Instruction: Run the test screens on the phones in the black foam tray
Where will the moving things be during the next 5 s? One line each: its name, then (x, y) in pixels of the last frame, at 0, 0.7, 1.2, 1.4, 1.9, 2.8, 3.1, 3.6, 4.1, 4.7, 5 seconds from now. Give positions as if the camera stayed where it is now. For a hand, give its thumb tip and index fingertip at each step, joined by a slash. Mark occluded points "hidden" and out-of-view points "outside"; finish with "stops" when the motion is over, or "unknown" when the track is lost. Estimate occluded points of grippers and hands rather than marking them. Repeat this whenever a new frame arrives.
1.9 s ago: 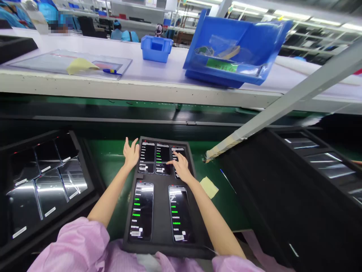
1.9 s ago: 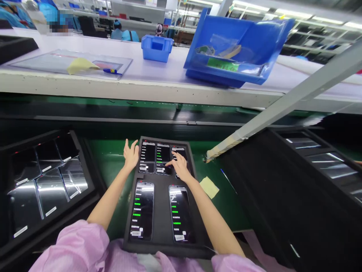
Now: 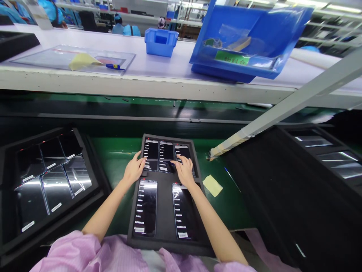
left hand: (144, 160)/(146, 159) (143, 160)/(145, 154) (140, 187)/(133, 169) (139, 202)/(132, 180) (136, 211)/(133, 184) (140, 225)/(133, 191) (140, 224)/(132, 191) (142, 195)/(140, 179) (147, 171)/(146, 163) (146, 170)/(147, 164) (147, 168)/(148, 162)
right hand: (177, 163)/(170, 162) (188, 165)/(181, 165) (204, 195)/(191, 194) (200, 224)/(185, 220) (187, 231)/(176, 226) (194, 238)/(181, 232) (194, 237)/(181, 233) (182, 209)/(174, 202) (174, 172)/(173, 168) (185, 175)/(180, 169) (170, 171)/(168, 165)

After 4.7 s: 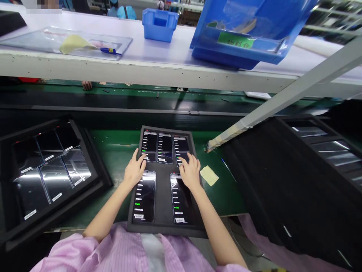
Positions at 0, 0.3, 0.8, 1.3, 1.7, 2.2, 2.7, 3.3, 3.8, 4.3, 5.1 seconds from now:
left hand: (144, 160)/(145, 156) (146, 158)/(146, 154) (143, 157)/(143, 150) (140, 198)/(131, 176) (139, 206)/(130, 179) (140, 206)/(131, 179) (140, 183)/(137, 168) (145, 164)/(144, 154) (144, 178)/(136, 159) (140, 210)/(130, 181) (131, 191)/(129, 179)
right hand: (183, 165)/(179, 159) (168, 161)/(166, 156) (185, 165)/(183, 160) (193, 203)/(192, 189) (186, 210)/(186, 195) (182, 213)/(178, 201) (191, 190)/(188, 183) (184, 168)/(180, 163) (169, 167)/(167, 159) (180, 212)/(184, 192) (203, 204)/(202, 197)

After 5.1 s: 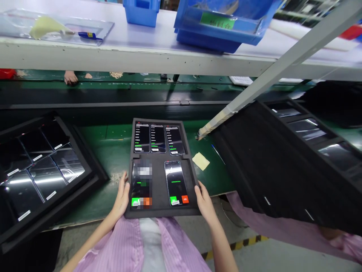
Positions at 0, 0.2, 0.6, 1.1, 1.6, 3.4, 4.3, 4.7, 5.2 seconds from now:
black foam tray of six phones: (40, 166) (40, 166) (36, 167) (29, 176) (29, 174) (160, 178) (163, 174) stops
left hand: (127, 182)/(125, 171) (108, 190)/(107, 178) (75, 195)/(66, 187) (66, 191)/(63, 188) (54, 199)/(52, 195) (129, 195)/(129, 181) (154, 146)/(153, 133) (154, 142)/(152, 130) (153, 143)/(154, 130)
right hand: (195, 186)/(195, 181) (197, 184)/(198, 178) (192, 176)/(191, 168) (86, 171)/(92, 161) (73, 168)/(80, 177) unknown

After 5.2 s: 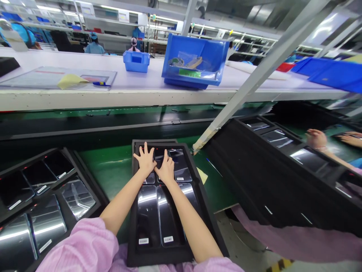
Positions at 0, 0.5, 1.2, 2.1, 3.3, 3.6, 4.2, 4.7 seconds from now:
left hand: (153, 162)/(153, 149) (155, 171)/(155, 158) (151, 170)/(150, 163) (153, 201)/(160, 183) (154, 207)/(155, 206) (147, 203)/(154, 201) stops
right hand: (156, 164)/(165, 150) (174, 164)/(183, 156) (172, 164)/(183, 155) (164, 217)/(172, 197) (162, 211)/(169, 186) stops

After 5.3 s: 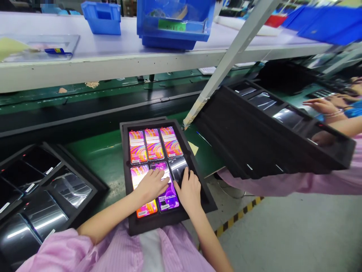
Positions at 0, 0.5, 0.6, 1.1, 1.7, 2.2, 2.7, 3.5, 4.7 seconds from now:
left hand: (165, 185)/(166, 181) (153, 182)/(156, 178) (149, 184)/(153, 181) (146, 209)/(147, 206) (141, 154)/(142, 156) (133, 137)/(133, 135) (130, 163)/(126, 152) (139, 206)/(127, 179) (133, 180)/(132, 168)
right hand: (178, 179)/(186, 168) (177, 178)/(187, 164) (178, 179)/(188, 163) (197, 190)/(190, 193) (169, 190)/(169, 195) (165, 142)/(161, 141) (179, 144)/(177, 140) (178, 200)/(167, 198) (193, 193)/(182, 191)

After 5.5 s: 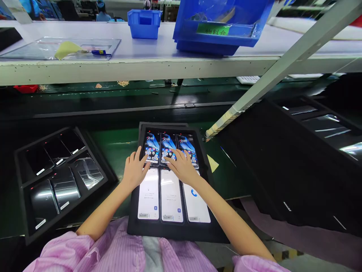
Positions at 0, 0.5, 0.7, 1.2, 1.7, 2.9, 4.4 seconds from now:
left hand: (149, 162)/(149, 156) (148, 158)/(147, 151) (146, 149)/(147, 146) (148, 146)/(149, 144) (147, 145)/(146, 140) (156, 156)/(158, 158) (144, 149)/(147, 151)
right hand: (169, 162)/(166, 159) (178, 152)/(174, 150) (178, 147)/(172, 150) (180, 145)/(173, 148) (178, 147)/(175, 149) (184, 151)/(176, 157) (181, 151)/(175, 153)

